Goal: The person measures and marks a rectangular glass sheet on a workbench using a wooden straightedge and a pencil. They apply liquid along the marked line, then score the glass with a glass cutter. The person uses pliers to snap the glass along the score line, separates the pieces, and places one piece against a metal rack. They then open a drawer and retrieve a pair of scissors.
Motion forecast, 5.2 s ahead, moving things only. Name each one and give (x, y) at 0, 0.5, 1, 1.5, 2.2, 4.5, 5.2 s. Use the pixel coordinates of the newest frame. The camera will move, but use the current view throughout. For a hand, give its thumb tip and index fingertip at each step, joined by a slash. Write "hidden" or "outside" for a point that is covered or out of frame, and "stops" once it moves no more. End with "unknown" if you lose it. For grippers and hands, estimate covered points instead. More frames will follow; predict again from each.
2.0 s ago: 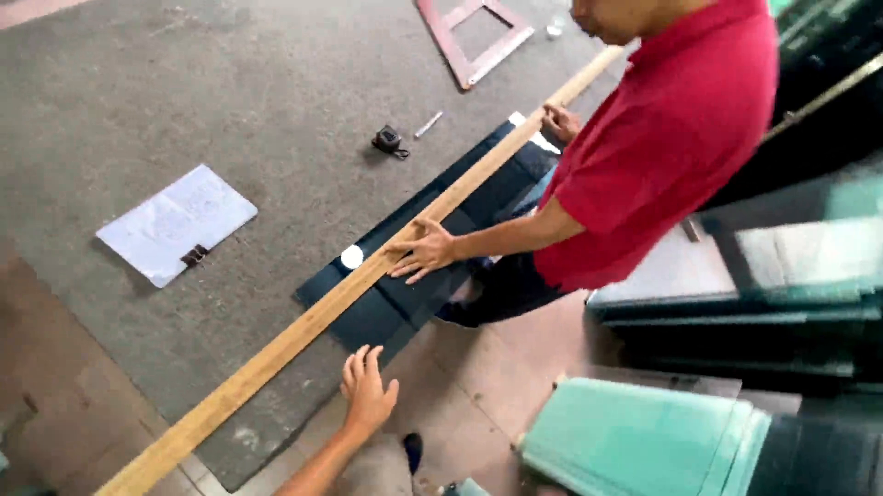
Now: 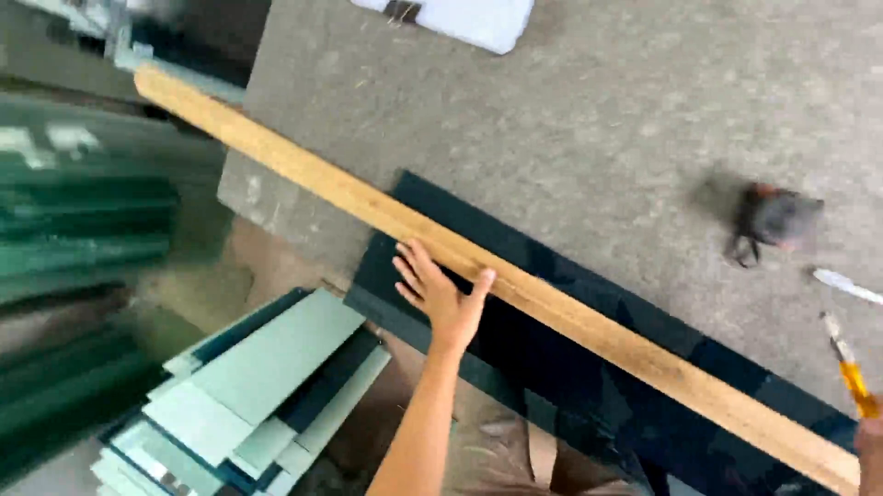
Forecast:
dark tinted rectangular glass sheet: (593, 379) (593, 379) (593, 379) (593, 379) (593, 379) (593, 379) (545, 360)
long wooden straightedge: (566, 314) (516, 283) (467, 251) (457, 240) (454, 235) (658, 338) (754, 296)
yellow-handled glass cutter: (854, 379) (802, 310) (736, 274) (613, 235) (471, 189) outside outside
left hand: (491, 271)/(410, 243) (494, 264)/(416, 237) (492, 259)/(419, 238) (494, 259)/(423, 239) (488, 257)/(423, 232) (503, 389)/(493, 400) (515, 381)/(561, 406)
right hand: (846, 407)/(855, 389) (831, 352)/(852, 322) (737, 265)/(727, 265) (594, 229)/(576, 217) (416, 182)/(414, 178) (823, 473)/(864, 416) (736, 393)/(755, 354)

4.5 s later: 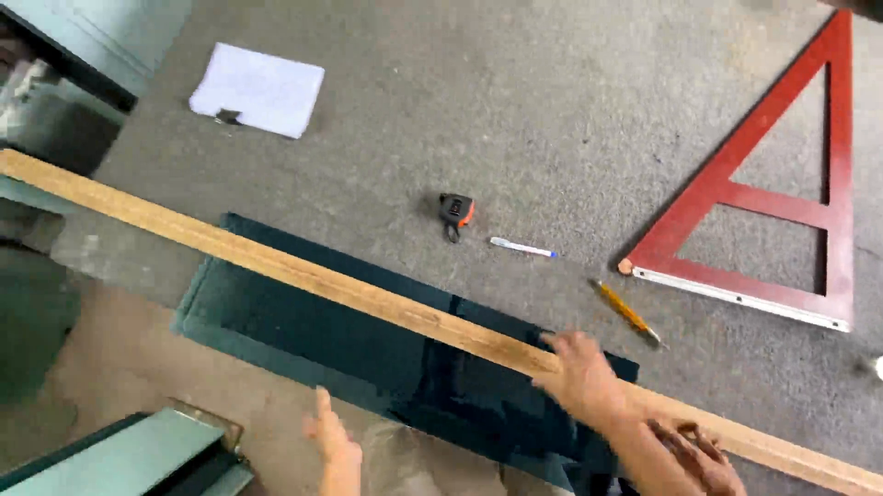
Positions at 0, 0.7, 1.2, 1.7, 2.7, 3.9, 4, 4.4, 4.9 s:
dark tinted rectangular glass sheet: (400, 355) (378, 386) (241, 334) (529, 187) (437, 372) (406, 377) (403, 377) (401, 376) (412, 378)
long wooden straightedge: (435, 325) (428, 243) stops
left hand: (318, 391)/(317, 415) (354, 417)/(394, 427) unknown
right hand: (532, 379)/(543, 334) (462, 329)/(468, 302) (356, 376)/(390, 389) (492, 424)/(467, 387) (486, 464)/(466, 449) (229, 383)/(215, 365) (226, 380)/(210, 364) (278, 409)/(264, 387) (331, 412)/(310, 391)

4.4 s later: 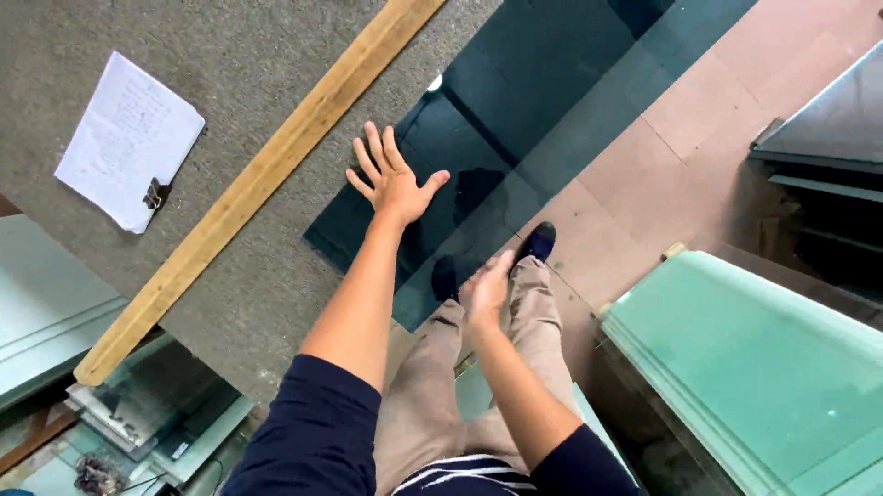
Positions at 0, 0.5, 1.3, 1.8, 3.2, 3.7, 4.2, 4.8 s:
dark tinted rectangular glass sheet: (538, 117) (548, 101) (563, 95) (569, 92) (584, 100) (573, 112) (551, 91) (601, 38)
left hand: (445, 171)/(387, 127) (444, 174)/(387, 128) (446, 178)/(388, 133) (451, 179)/(389, 134) (451, 181)/(389, 135) (452, 178)/(388, 141) (431, 173)/(387, 143) outside
right hand: (511, 254)/(481, 265) (545, 192)/(507, 220) (623, 130)/(590, 171) (578, 127)/(577, 145) (643, 110)/(629, 95) (649, 98)/(617, 101) outside outside

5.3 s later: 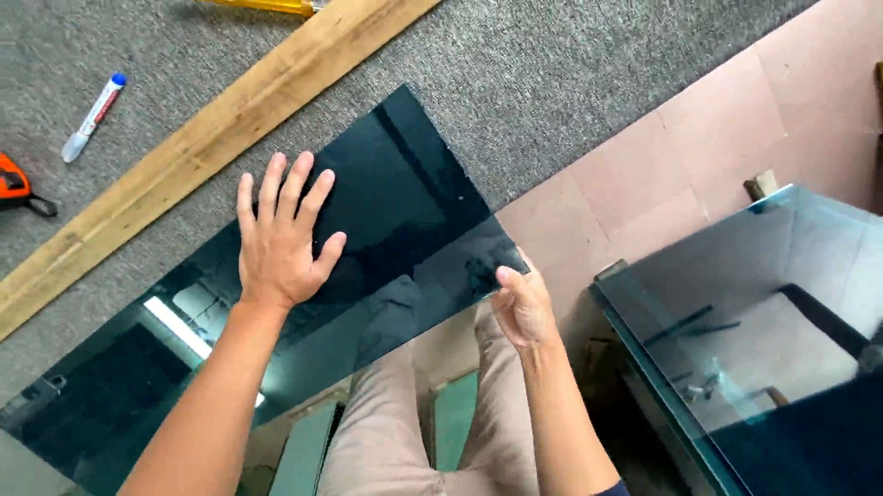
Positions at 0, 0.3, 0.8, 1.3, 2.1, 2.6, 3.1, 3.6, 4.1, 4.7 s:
dark tinted rectangular glass sheet: (248, 338) (242, 336) (238, 338) (209, 341) stops
yellow-handled glass cutter: (265, 4) (265, 4) (265, 4) (265, 4) (706, 244) (556, 293) (550, 277) (523, 303) (487, 316) (451, 336)
right hand: (489, 262)/(495, 249) (505, 261)/(501, 256) (498, 283)/(500, 270) outside (704, 280)/(724, 235) (601, 303)/(572, 296) (595, 293)/(563, 278) (565, 310)/(537, 302) (530, 323)/(500, 314) (493, 337)/(464, 334)

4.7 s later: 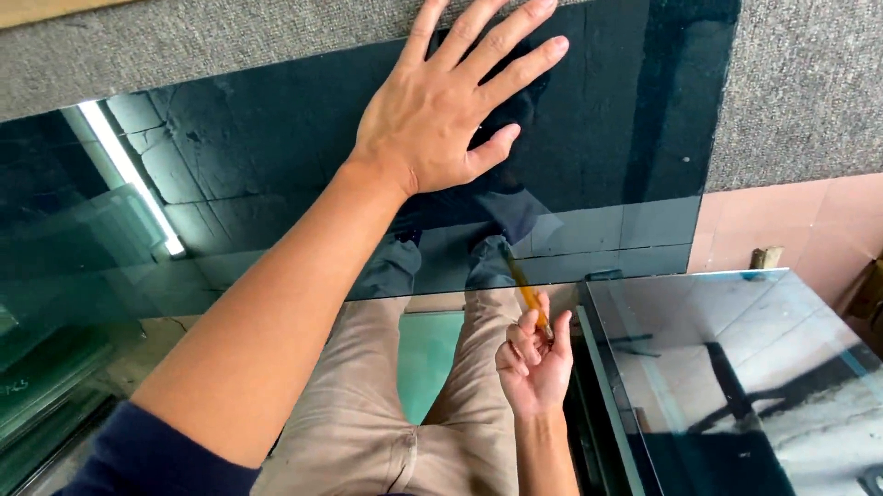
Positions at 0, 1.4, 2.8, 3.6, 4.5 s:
yellow-handled glass cutter: (527, 293) (452, 294) (385, 307) (814, 284) outside
left hand: (522, 121)/(565, 40) (525, 117)/(571, 44) (538, 123)/(568, 63) (522, 137)/(587, 49) (522, 125)/(582, 40)
right hand: (567, 312)/(542, 297) (494, 309)/(464, 296) (420, 300)/(390, 302) outside/(824, 259) unknown

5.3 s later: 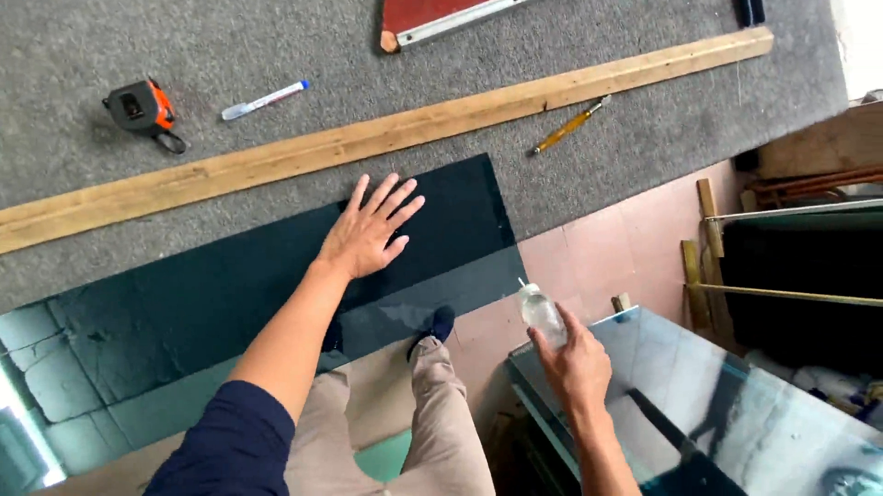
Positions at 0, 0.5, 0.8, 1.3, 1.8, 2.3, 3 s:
small clear plastic squeeze bottle: (544, 317) (472, 342) (489, 322) (371, 375) (188, 460) (211, 439) outside
left hand: (407, 237)/(424, 198) (141, 321)/(104, 272) (59, 340)/(8, 292) (63, 347)/(10, 284) (71, 347)/(16, 276) (76, 344)/(20, 275) (88, 345)/(29, 272)
right hand: (530, 329)/(556, 305) (486, 346)/(505, 316) (510, 324)/(539, 301) (409, 372)/(446, 341) (276, 439)/(300, 396) (308, 416)/(331, 381) (146, 479)/(187, 437)

